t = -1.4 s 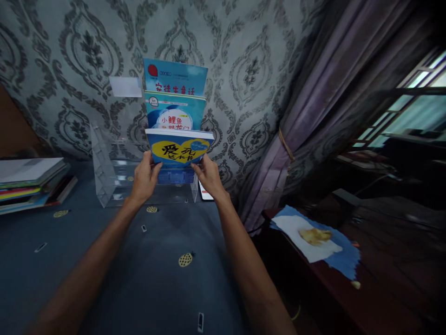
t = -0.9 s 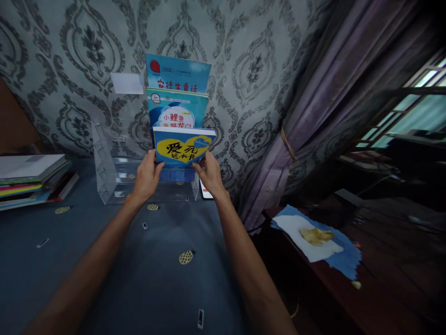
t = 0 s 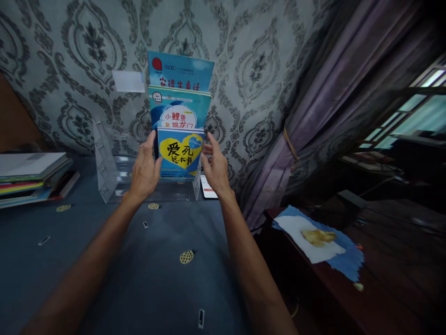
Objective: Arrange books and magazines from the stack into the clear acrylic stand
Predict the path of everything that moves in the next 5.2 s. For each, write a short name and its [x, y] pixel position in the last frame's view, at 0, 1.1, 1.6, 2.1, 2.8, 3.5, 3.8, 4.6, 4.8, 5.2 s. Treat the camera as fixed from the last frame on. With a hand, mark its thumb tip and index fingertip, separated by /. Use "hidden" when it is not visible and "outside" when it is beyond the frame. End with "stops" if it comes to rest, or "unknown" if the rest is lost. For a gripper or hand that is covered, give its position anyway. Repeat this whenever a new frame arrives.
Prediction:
left hand: [165, 157]/[154, 132] [163, 166]/[160, 147] [162, 166]/[161, 147] unknown
right hand: [200, 152]/[206, 130] [197, 159]/[195, 145] [197, 160]/[194, 146] [198, 160]/[194, 147] [197, 163]/[197, 155] [172, 173]/[173, 183] [143, 231]/[145, 233] [149, 233]/[146, 239] stops

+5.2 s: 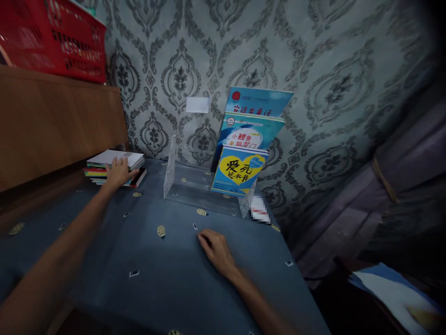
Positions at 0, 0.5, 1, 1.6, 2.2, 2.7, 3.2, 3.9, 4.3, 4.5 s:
white booklet with grey stripe: [116, 158] [117, 159] [117, 165] [117, 184] [124, 205] [134, 213] [163, 231] [205, 253] stops
left hand: [136, 168]/[129, 160] [126, 169]/[128, 170] [124, 179]/[128, 177] [126, 204]/[130, 199] [131, 223]/[134, 224] [126, 210]/[122, 201] [155, 226]/[152, 214] [195, 235]/[198, 225] [195, 233]/[196, 224] [193, 232]/[197, 220]
right hand: [199, 235]/[196, 241] [199, 235]/[196, 242] [199, 236]/[196, 242] [199, 236]/[196, 242] [198, 236]/[196, 241] [198, 237]/[195, 241] [199, 236]/[195, 239] [200, 242]/[195, 231] [196, 229]/[191, 220] [196, 227]/[193, 216]

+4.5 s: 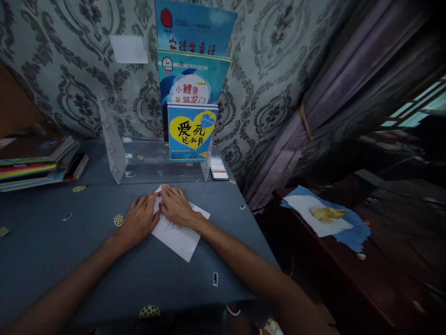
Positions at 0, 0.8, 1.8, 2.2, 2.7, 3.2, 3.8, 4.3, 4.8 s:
white booklet with grey stripe: [178, 223] [176, 222] [173, 225] [162, 240] [167, 240] [167, 246] [171, 262] [175, 192] [177, 194]
left hand: [158, 210]/[160, 197] [144, 200]/[148, 185] [151, 204]/[153, 192] [170, 223]/[173, 204] [176, 236]/[181, 214] [154, 303]/[171, 269] [138, 290]/[158, 278] [169, 200]/[165, 184] [168, 204]/[165, 187]
right hand: [160, 204]/[155, 194] [151, 218]/[139, 221] [207, 233]/[196, 232] [182, 290]/[175, 285] [177, 266]/[171, 245] [177, 281]/[170, 253] [204, 285]/[185, 271] [196, 197]/[196, 205] [196, 202]/[189, 196]

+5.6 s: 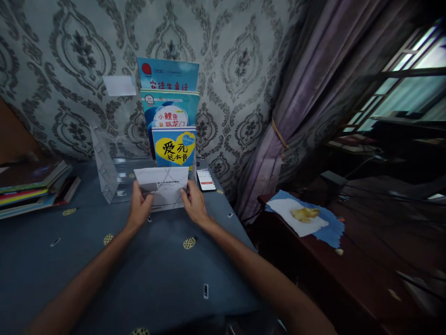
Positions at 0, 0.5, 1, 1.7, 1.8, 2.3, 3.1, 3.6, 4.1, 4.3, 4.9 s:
white booklet with grey stripe: [164, 189] [165, 181] [170, 160] [177, 167] [177, 168] [177, 171] stops
left hand: [151, 193]/[148, 180] [146, 180]/[147, 180] [147, 164]/[151, 163] [157, 170]/[162, 169] [158, 169]/[162, 169] [158, 170]/[160, 169] [158, 170]/[158, 177] [157, 170]/[158, 173] [142, 161]/[145, 167] [125, 157]/[130, 162] [60, 175]/[48, 173]
right hand: [182, 189]/[179, 185] [185, 172]/[185, 177] [194, 155]/[189, 158] [197, 160]/[193, 162] [197, 160]/[193, 163] [198, 162]/[194, 162] [196, 162]/[193, 166] [197, 162]/[195, 163] [195, 160]/[194, 166] [190, 161]/[191, 167] [152, 210]/[153, 213]

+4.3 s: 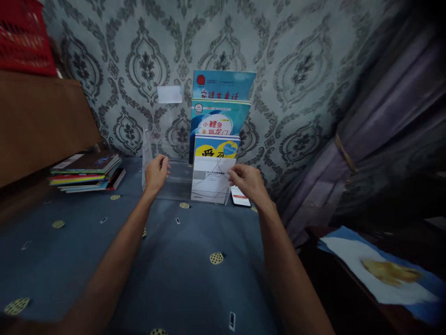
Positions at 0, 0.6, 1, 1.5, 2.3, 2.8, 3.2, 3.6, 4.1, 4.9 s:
dark brown book with blue figure: [85, 162] [85, 162] [87, 164] [86, 170] [91, 192] [97, 212] [102, 217] [113, 221] [147, 234] [173, 245]
left hand: [167, 158]/[170, 163] [115, 165]/[107, 162] [109, 174]/[106, 169] [97, 189]/[103, 179] [83, 212]/[98, 192] [83, 233]/[103, 211] [92, 203]/[89, 198] [100, 209]/[97, 204] [138, 220]/[132, 214] [164, 224]/[168, 217]
right hand: [228, 172]/[228, 178] [184, 213]/[183, 216] [178, 237]/[175, 239] [178, 237]/[174, 239] [178, 236]/[173, 237] [178, 236]/[173, 237] [177, 237]/[173, 237] [177, 236]/[173, 237] [179, 229]/[174, 230] [176, 240]/[172, 232]

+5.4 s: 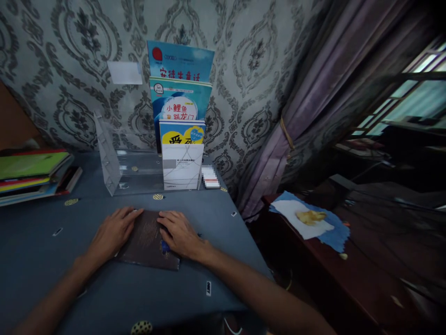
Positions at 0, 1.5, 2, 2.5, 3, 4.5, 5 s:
left hand: [132, 220]/[142, 210] [143, 224]/[148, 213] [144, 232]/[146, 219] [147, 273]/[156, 232] [149, 277]/[159, 237] unknown
right hand: [160, 230]/[154, 222] [159, 230]/[155, 220] [160, 229]/[157, 220] [162, 227]/[160, 223] [162, 223]/[158, 221] [133, 222]/[130, 221] [138, 222]/[131, 221]

